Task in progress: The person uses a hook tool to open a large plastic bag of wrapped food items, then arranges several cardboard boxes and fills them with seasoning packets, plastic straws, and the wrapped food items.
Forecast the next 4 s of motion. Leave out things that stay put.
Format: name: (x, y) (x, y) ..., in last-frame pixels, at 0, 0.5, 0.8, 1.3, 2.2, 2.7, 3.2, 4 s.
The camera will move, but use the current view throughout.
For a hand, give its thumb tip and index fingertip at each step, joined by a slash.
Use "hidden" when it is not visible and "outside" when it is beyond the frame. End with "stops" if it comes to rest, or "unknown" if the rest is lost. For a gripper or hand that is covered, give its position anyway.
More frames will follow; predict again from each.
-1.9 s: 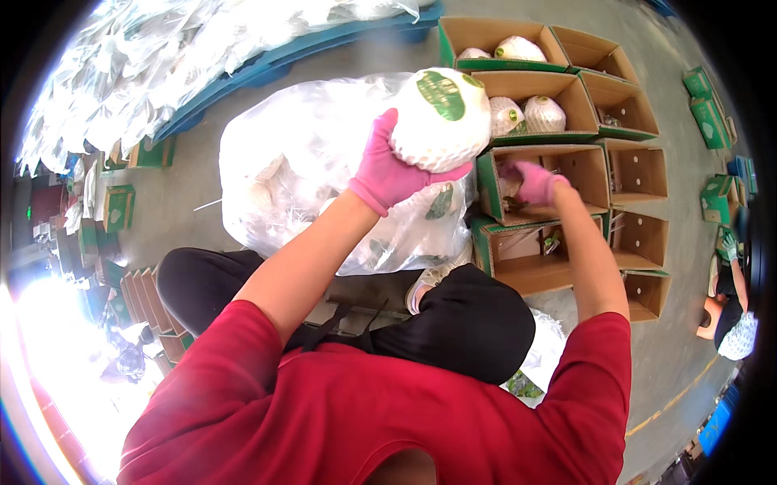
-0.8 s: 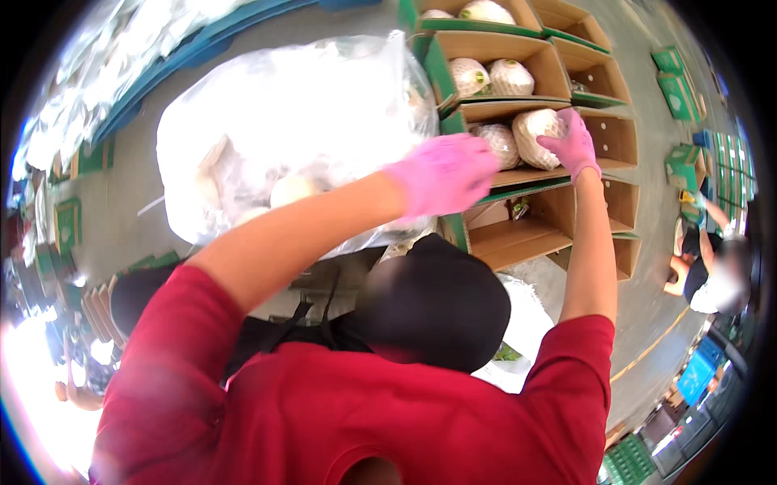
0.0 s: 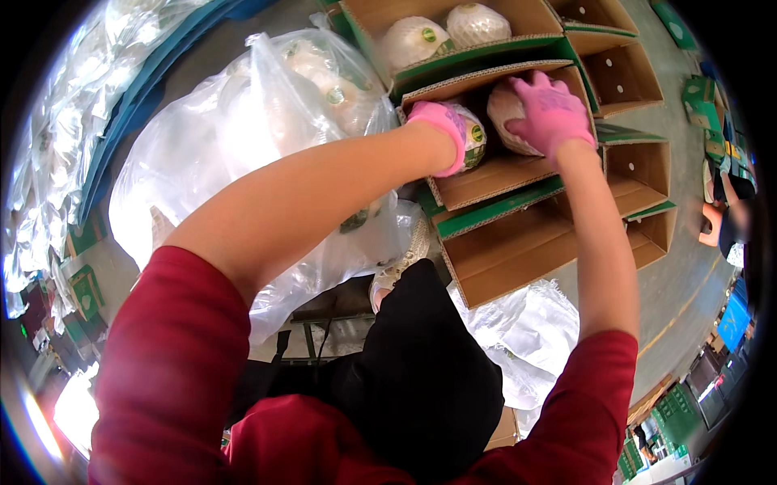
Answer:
coconut in white foam net: (464, 136) (455, 159) stops
coconut in white foam net: hidden hidden hidden hidden (180, 328) (603, 252) (469, 211) (474, 230)
coconut in white foam net: hidden hidden hidden hidden (229, 203) (218, 227) (233, 333) (530, 202)
large clear plastic bag: (249, 164) (249, 164) (262, 189) (269, 194) (251, 221) stops
left hand: (440, 161)/(445, 136) (196, 227)/(201, 215) (247, 300)/(226, 275) (276, 271)/(272, 254) (174, 265)/(174, 246) (248, 291)/(205, 256) (213, 349)/(228, 302) (258, 299)/(268, 299)
right hand: (519, 123)/(518, 81) (354, 160)/(379, 141) (272, 248)/(255, 213) (271, 260)/(280, 211) (203, 360)/(190, 283) (654, 242)/(620, 213) (482, 185)/(489, 188) (574, 171)/(567, 156)

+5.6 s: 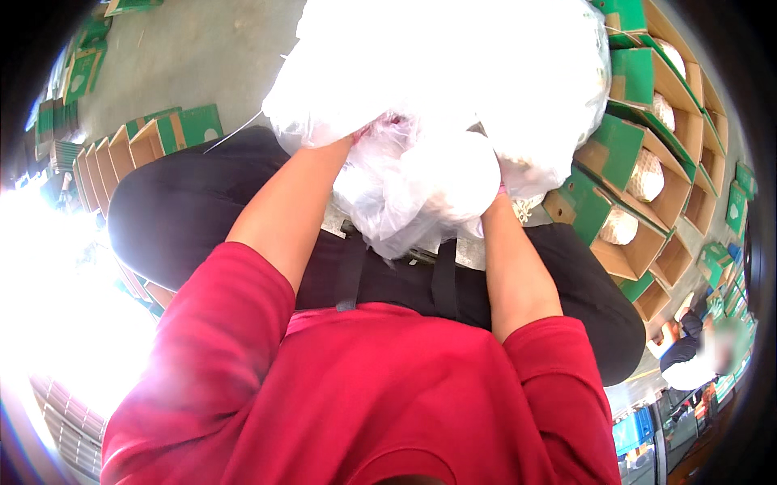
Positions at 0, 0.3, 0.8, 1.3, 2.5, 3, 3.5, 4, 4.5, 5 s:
coconut in white foam net: (455, 173) (447, 194) (627, 401) (721, 215) (701, 103) (703, 107) stops
coconut in white foam net: hidden hidden (353, 57) (414, 52) hidden hidden (698, 116) (704, 122) stops
large clear plastic bag: (425, 103) (441, 72) (411, 87) (447, 101) (447, 101) (447, 101) (447, 101) (447, 101) (452, 64) (472, 67)
left hand: (387, 74)/(393, 81) (388, 73)/(423, 87) (288, 68)/(356, 46) (473, 43)/(533, 36) unknown
right hand: (472, 154)/(438, 141) (477, 144)/(427, 140) (669, 349)/(681, 285) (720, 243)/(724, 205) (689, 97)/(687, 93) unknown

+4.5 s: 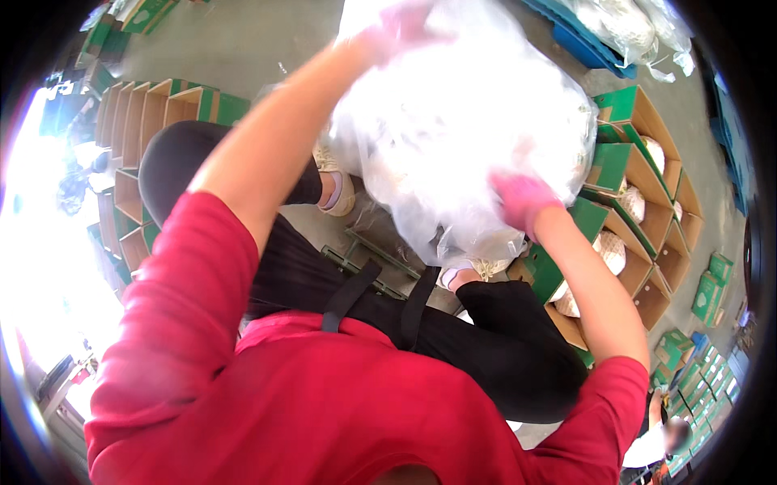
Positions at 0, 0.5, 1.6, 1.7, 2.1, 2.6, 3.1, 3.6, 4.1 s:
coconut in white foam net: hidden hidden (398, 165) (403, 165) (393, 168) (386, 154) (441, 156) (654, 370) (681, 265)
large clear plastic bag: (455, 133) (469, 138) (458, 150) (456, 148) (443, 142) (448, 100) stops
left hand: (445, 46)/(444, 19) (458, 30)/(456, 2) (407, 170)/(381, 139) (399, 156)/(391, 144) (376, 134)/(394, 150) (374, 134)/(400, 107) (407, 71)/(451, 78) (561, 223)/(568, 188) (690, 257)/(688, 229)
right hand: (503, 200)/(494, 182) (443, 135)/(428, 122) (475, 209)/(481, 208) (475, 213)/(478, 210) (429, 169)/(421, 162) (416, 151)/(433, 141) (519, 217)/(532, 144) (629, 427)/(655, 372) (672, 273)/(687, 281)

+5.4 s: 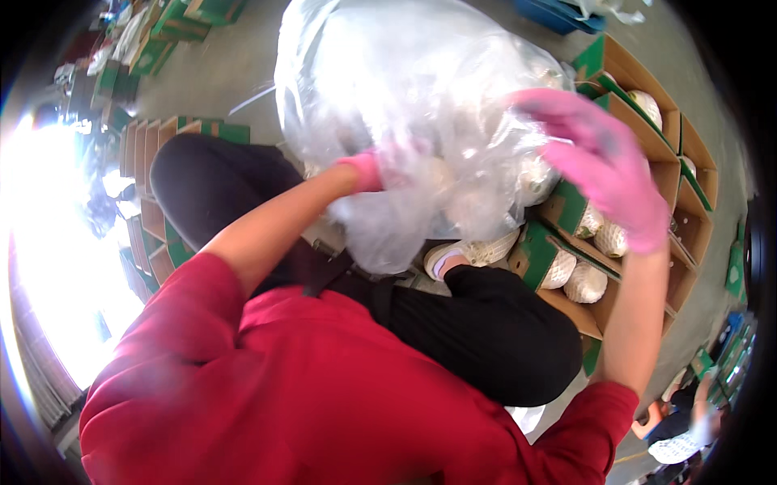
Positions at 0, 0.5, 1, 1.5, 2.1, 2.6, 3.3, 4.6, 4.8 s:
coconut in white foam net: hidden hidden (427, 174) (427, 174) (404, 155) (599, 249) (689, 256) (689, 237) (689, 237)
coconut in white foam net: hidden hidden hidden hidden hidden hidden hidden (469, 206) (446, 140)
large clear plastic bag: (413, 121) (429, 123) (433, 133) (436, 134) (416, 124) (422, 104) (412, 108) (430, 127) (436, 115)
left hand: (393, 179)/(403, 161) (342, 142)/(336, 112) (377, 144)/(382, 131) (391, 163)/(394, 149) (401, 112)/(433, 130) (456, 142)/(451, 148) (427, 218)/(439, 212) (452, 172)/(469, 183) (420, 118)/(432, 119)
right hand: (549, 148)/(523, 99) (440, 160)/(435, 159) (418, 178)/(437, 165) (474, 179)/(478, 172) (418, 129)/(435, 116) (647, 341)/(637, 230) (700, 263)/(707, 267) (519, 223)/(530, 203) (548, 225)/(562, 207)

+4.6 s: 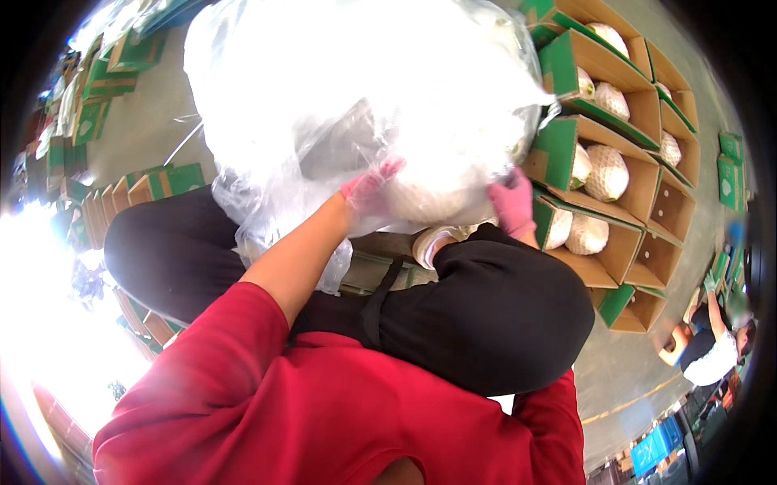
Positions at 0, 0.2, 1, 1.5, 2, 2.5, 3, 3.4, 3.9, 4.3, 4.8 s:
coconut in white foam net: (431, 184) (386, 123) (371, 113) (512, 94) (678, 218) hidden hidden hidden hidden (658, 200) (658, 200)
coconut in white foam net: hidden hidden hidden hidden hidden hidden (454, 70) (429, 72) (339, 105) (614, 143) (680, 204)
large clear plastic bag: (364, 115) (366, 100) (365, 91) (388, 86) (388, 86) (388, 86) (361, 102) (358, 97) (369, 84) stops
left hand: (402, 155)/(424, 160) (348, 109)/(363, 106) (325, 93)/(368, 91) (447, 88)/(469, 77) (396, 90)/(399, 60) (369, 108)/(360, 112) (407, 169)/(405, 144) (371, 38)/(398, 61) (390, 112)/(387, 75) (524, 151)/(540, 79) (486, 130)/(503, 84)
right hand: (489, 186)/(494, 160) (520, 179)/(529, 155) (477, 152)/(464, 132) (533, 145)/(580, 70) (694, 221)/(696, 215) (663, 200)/(658, 199) (489, 47)/(479, 41) (467, 88)/(463, 60) (481, 109)/(487, 25) (667, 228)/(637, 141) (679, 225)/(673, 218)

